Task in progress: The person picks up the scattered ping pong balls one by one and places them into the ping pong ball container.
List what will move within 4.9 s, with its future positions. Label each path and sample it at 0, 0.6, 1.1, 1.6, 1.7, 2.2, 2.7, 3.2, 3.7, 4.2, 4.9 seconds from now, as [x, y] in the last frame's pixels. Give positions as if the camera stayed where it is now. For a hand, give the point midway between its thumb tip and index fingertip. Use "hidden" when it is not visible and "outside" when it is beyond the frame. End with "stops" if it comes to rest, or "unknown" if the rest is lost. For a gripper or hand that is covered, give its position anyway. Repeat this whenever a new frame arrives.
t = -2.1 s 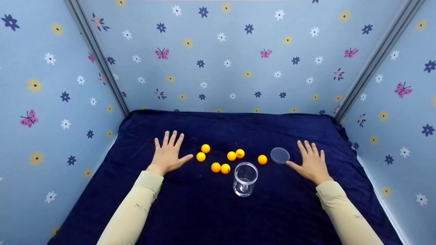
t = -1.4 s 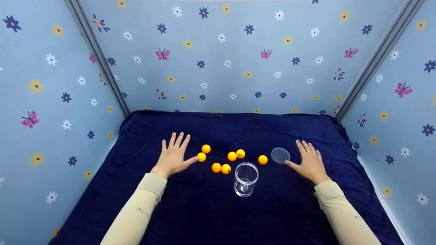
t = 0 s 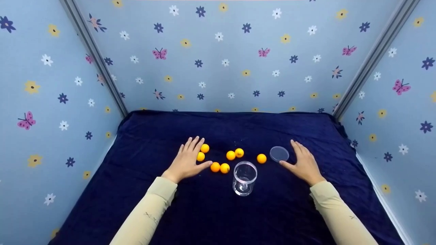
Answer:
left hand: [203, 147] [207, 149] [210, 149] [214, 152] [215, 152] [217, 154] [220, 156] [225, 160] [228, 163] [233, 167] [238, 169]
right hand: [281, 148] [278, 148] [276, 147] [274, 149] [274, 149] [272, 152] [270, 153] [268, 155] [266, 156] [264, 156] [259, 155]

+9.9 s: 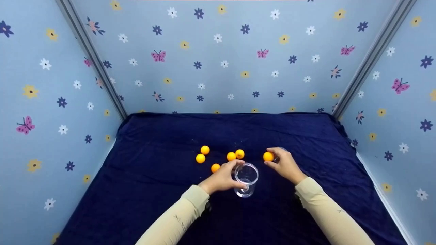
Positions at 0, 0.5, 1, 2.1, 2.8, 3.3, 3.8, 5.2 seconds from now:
orange ping pong ball: [268, 157] [264, 157] [261, 157] [253, 162] [250, 171] [252, 173] [242, 180] [242, 180]
right hand: [261, 153] [258, 155] [255, 155] [248, 161] [245, 169] [246, 171] [247, 170] [249, 161]

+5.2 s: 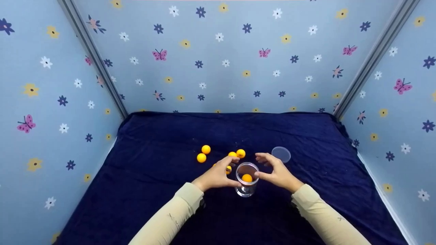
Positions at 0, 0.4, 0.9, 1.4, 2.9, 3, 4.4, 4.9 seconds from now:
left hand: [236, 169] [229, 167] [221, 164] [215, 163] [199, 154] stops
right hand: [250, 161] [248, 166] [245, 171] [242, 172] stops

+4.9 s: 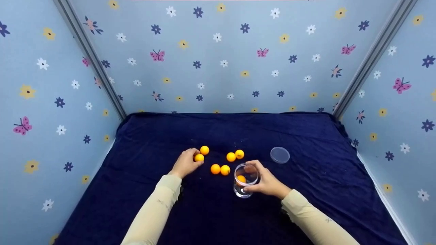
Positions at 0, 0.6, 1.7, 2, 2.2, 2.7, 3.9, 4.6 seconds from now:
orange ping pong ball: [199, 158] [200, 157] [211, 154] [214, 154] [217, 155] [221, 157] [238, 165] [240, 171]
left hand: [197, 155] [199, 154] [209, 151] [211, 152] [214, 152] [219, 155] [234, 162] [238, 168]

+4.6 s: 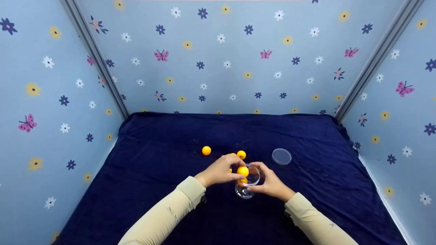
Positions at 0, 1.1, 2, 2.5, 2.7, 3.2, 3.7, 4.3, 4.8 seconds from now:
orange ping pong ball: [243, 171] [248, 191] stops
left hand: [240, 169] [240, 170] [236, 162] [230, 158] [228, 157] [224, 155] [219, 150] [215, 147] [208, 146]

